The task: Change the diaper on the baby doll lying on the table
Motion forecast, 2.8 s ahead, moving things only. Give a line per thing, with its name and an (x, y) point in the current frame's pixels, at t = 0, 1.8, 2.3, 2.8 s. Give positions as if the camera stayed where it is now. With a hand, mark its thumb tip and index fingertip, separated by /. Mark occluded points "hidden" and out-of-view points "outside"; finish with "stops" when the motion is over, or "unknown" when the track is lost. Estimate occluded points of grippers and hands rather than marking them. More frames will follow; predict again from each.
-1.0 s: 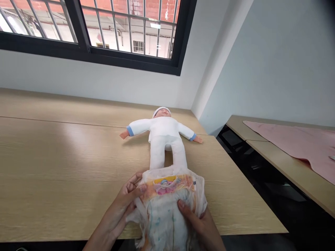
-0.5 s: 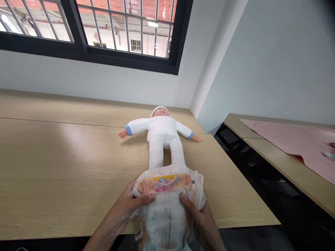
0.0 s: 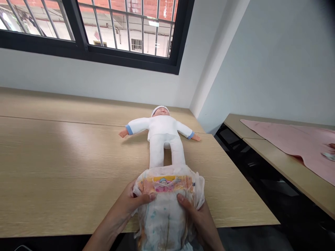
printed white diaper: (167, 205) (185, 204) (234, 194) (218, 185)
baby doll in white outfit: (164, 137) (162, 138) (156, 136) (156, 136)
left hand: (157, 194)/(158, 176) (153, 176)/(162, 181) (139, 174)/(157, 176) (148, 181)/(154, 189)
right hand: (180, 195)/(178, 185) (202, 191)/(193, 178) (264, 158)/(256, 151) (222, 194)/(216, 179)

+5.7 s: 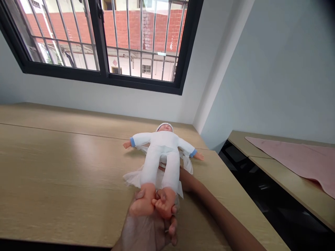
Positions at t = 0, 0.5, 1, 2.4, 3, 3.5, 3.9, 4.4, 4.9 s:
left hand: (150, 191)/(163, 202) (146, 212)/(161, 213) (134, 209)/(134, 215) (160, 157)/(156, 146) (157, 157)/(162, 150) (157, 157)/(165, 151) (158, 157)/(165, 150) (162, 167)/(164, 170) (147, 179)/(155, 154)

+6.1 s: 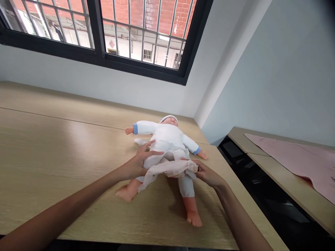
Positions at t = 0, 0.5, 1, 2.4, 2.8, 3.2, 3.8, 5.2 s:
printed white diaper: (167, 167) (172, 157) (174, 156) (169, 145) (170, 146) (170, 145) (171, 145) (168, 144)
right hand: (185, 171)/(180, 169) (199, 149)/(179, 150) (170, 174)/(172, 161) (183, 140)/(180, 141) (184, 141)/(181, 141) (184, 141)/(182, 143) (193, 138)/(193, 141) (186, 148)/(192, 147)

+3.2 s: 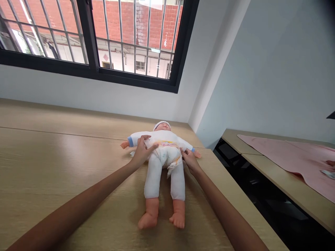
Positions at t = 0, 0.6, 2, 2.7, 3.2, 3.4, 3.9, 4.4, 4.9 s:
left hand: (156, 145)/(151, 139) (145, 145)/(146, 140) (177, 153)/(177, 150) (186, 170)/(185, 168) (187, 171)/(188, 159) (188, 171)/(185, 159) (187, 169)/(183, 158) (182, 160)/(178, 163) (191, 176)/(182, 167)
right hand: (179, 148)/(178, 149) (187, 144)/(188, 147) (182, 155)/(188, 153) (183, 155)/(184, 158) (185, 148)/(183, 149) (187, 154)/(186, 152) (181, 165)/(186, 166) (186, 157)/(187, 159) (183, 152)/(183, 154)

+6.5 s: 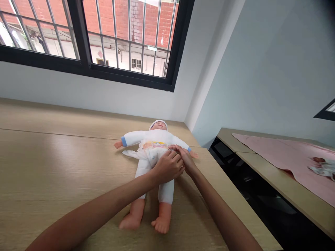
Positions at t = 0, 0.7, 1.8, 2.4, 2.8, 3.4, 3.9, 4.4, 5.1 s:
left hand: (184, 167)/(180, 163) (181, 164)/(175, 158) (180, 164)/(176, 166) (140, 143)/(143, 143) (132, 156)/(130, 152) (142, 147)/(139, 146) (134, 152)/(138, 145) (127, 151)/(131, 147) (135, 151)/(136, 151)
right hand: (173, 146)/(167, 150) (176, 145)/(171, 143) (177, 144)/(171, 143) (186, 141)/(180, 145) (186, 142)/(180, 148) (181, 144)/(177, 151) (179, 145)/(176, 152) (151, 144)/(150, 145) (143, 151)/(140, 149)

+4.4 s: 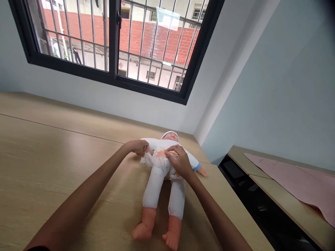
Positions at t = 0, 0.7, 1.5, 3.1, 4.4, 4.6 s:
printed white diaper: (163, 161) (163, 165) (164, 166) (168, 169) (171, 165) (171, 165)
left hand: (141, 157)/(146, 153) (148, 158)/(148, 157) (139, 171)/(139, 165) (168, 158)/(164, 159) (167, 155)/(167, 154) (167, 155)/(167, 155)
right hand: (167, 153)/(165, 154) (157, 158)/(154, 156) (156, 159)/(155, 156) (158, 164)/(160, 144) (179, 158)/(172, 152) (178, 157)/(173, 154)

